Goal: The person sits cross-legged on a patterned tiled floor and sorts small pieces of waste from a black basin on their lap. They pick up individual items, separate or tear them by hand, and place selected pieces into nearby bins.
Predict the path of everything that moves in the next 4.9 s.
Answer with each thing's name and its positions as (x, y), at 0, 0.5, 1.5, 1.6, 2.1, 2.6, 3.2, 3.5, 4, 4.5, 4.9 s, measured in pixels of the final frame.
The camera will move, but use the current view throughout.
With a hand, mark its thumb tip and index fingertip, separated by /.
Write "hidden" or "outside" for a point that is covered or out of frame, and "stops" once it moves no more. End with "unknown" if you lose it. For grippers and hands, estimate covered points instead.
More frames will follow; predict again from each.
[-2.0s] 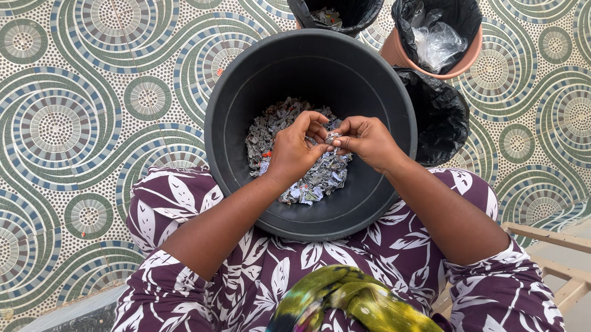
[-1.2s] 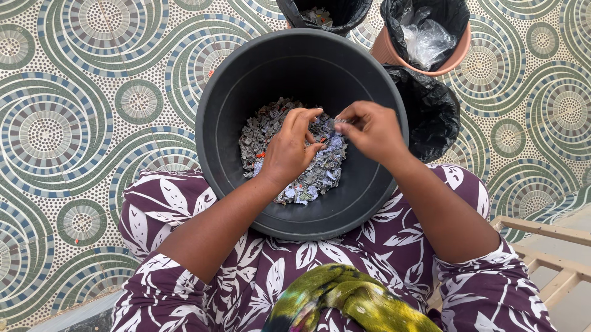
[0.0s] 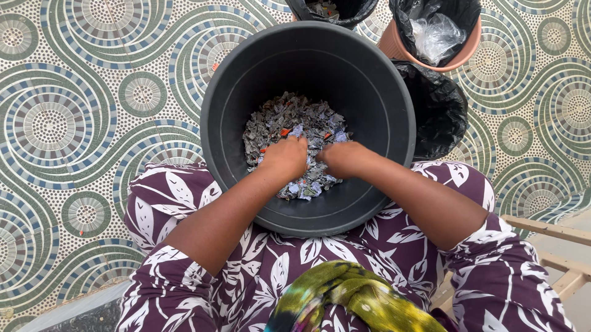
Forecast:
crumpled white paper scrap: hidden hidden (345, 152) (347, 150) (340, 147) (337, 148) (336, 146) (336, 145) (333, 148) (342, 144) (335, 144)
left hand: (306, 165)/(299, 145) (293, 155)/(293, 146) (333, 160)/(334, 152) (329, 156)/(328, 150) (334, 163)/(333, 129) (334, 160)/(337, 131) (334, 156)/(338, 134) (336, 153)/(336, 137) (331, 152)/(325, 147) (338, 155)/(342, 135) (331, 146)/(331, 141)
right hand: (326, 174)/(318, 161) (313, 161)/(300, 158) (353, 154)/(349, 139) (356, 148)/(348, 133) (349, 151)/(343, 136) (343, 150)/(338, 143) (341, 145)/(344, 135) (340, 143)/(339, 136) (333, 149)/(332, 138) (342, 141)/(340, 125) (337, 143)/(330, 135)

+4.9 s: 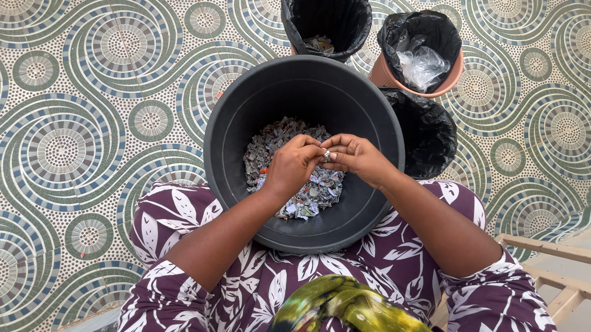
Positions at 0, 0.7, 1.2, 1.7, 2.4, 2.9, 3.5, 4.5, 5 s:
crumpled white paper scrap: (327, 155) (332, 159) (345, 144) (446, 118) hidden hidden hidden hidden hidden
crumpled grey paper scrap: hidden hidden hidden hidden hidden (305, 164) (330, 150) (323, 162) (329, 158)
left hand: (323, 156)/(323, 152) (322, 167)/(328, 162) (393, 289)/(436, 280) (302, 187)/(292, 159) (288, 176)/(276, 155) (296, 170)/(295, 157) (322, 158)/(320, 145) (328, 168)/(324, 151) (326, 162)/(326, 153)
right hand: (329, 154)/(323, 147) (331, 163)/(327, 155) (347, 146)/(342, 142) (442, 114)/(453, 93) (288, 180)/(280, 171) (311, 179)/(308, 167) (336, 157)/(334, 151) (332, 161)/(331, 152) (333, 167)/(327, 151)

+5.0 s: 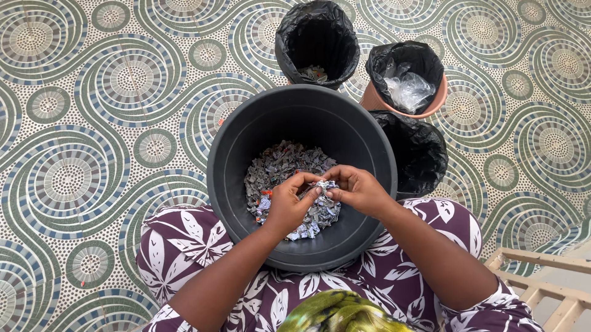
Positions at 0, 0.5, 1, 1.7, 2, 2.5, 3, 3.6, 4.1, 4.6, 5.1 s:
black plastic basin: (302, 178) (302, 178) (302, 178) (302, 178) (302, 178) (302, 178) (302, 178) (308, 191) (308, 193) (306, 180) (296, 190)
crumpled grey paper scrap: (325, 185) (315, 181) (325, 184) (329, 184) (324, 185) (321, 186) (337, 182) (342, 183) (343, 188) stops
left hand: (321, 189)/(321, 181) (309, 182)/(307, 177) (319, 187)/(321, 175) (329, 196)/(324, 179) (324, 192)/(321, 181) (314, 189)/(313, 186) (333, 222)/(327, 211) (325, 278)/(321, 276) (350, 281)/(327, 278) (345, 268)/(329, 263) (348, 263)/(336, 256)
right hand: (329, 193)/(323, 178) (330, 188)/(321, 178) (327, 189)/(325, 177) (333, 183)/(332, 175) (331, 187)/(330, 181) (323, 198)/(319, 183) (339, 186)/(335, 178) (342, 189)/(340, 178) (345, 192)/(336, 185) (347, 192)/(338, 187) (342, 193)/(335, 188)

